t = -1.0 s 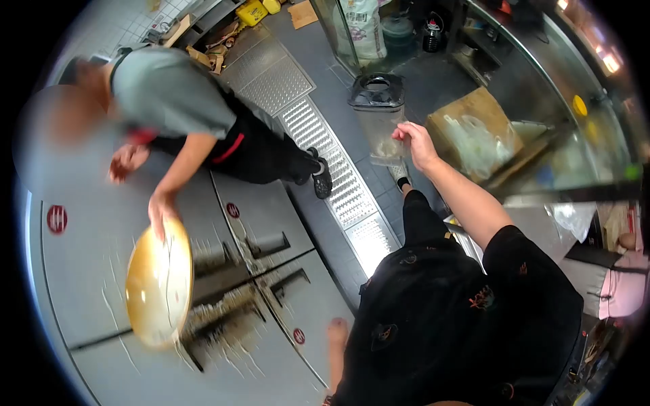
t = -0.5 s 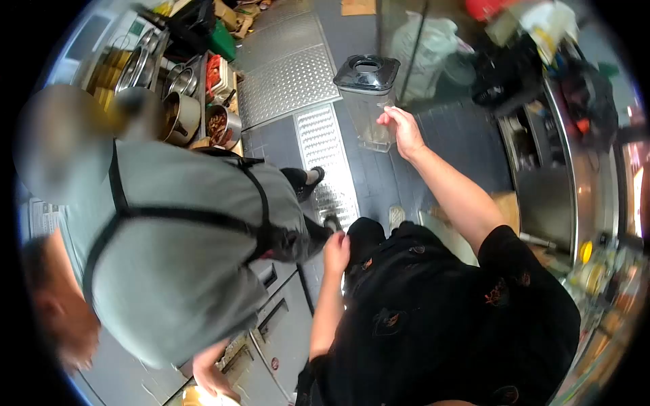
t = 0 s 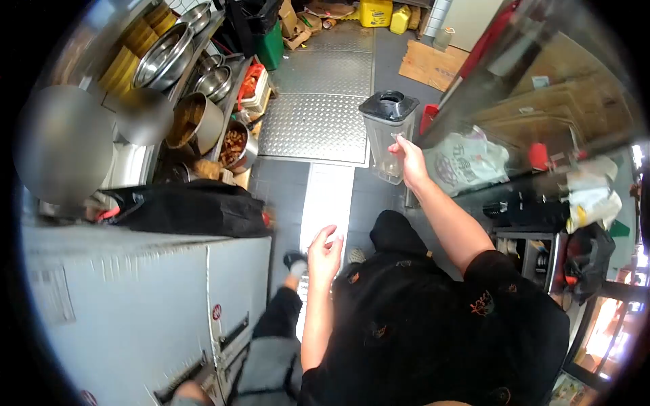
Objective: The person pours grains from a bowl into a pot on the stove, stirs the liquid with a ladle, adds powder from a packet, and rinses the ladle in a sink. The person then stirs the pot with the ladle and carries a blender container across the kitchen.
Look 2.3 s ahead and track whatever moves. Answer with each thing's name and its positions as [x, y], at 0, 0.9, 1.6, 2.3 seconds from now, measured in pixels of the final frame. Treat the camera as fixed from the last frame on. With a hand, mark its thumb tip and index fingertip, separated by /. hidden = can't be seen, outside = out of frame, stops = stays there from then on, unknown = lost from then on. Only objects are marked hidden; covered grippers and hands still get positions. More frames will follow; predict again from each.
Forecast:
clear blender container with black lid: [389, 132] outside outside outside
left hand: [340, 236]/[334, 226] outside outside outside
right hand: [400, 137]/[393, 146] outside outside/[441, 0] outside

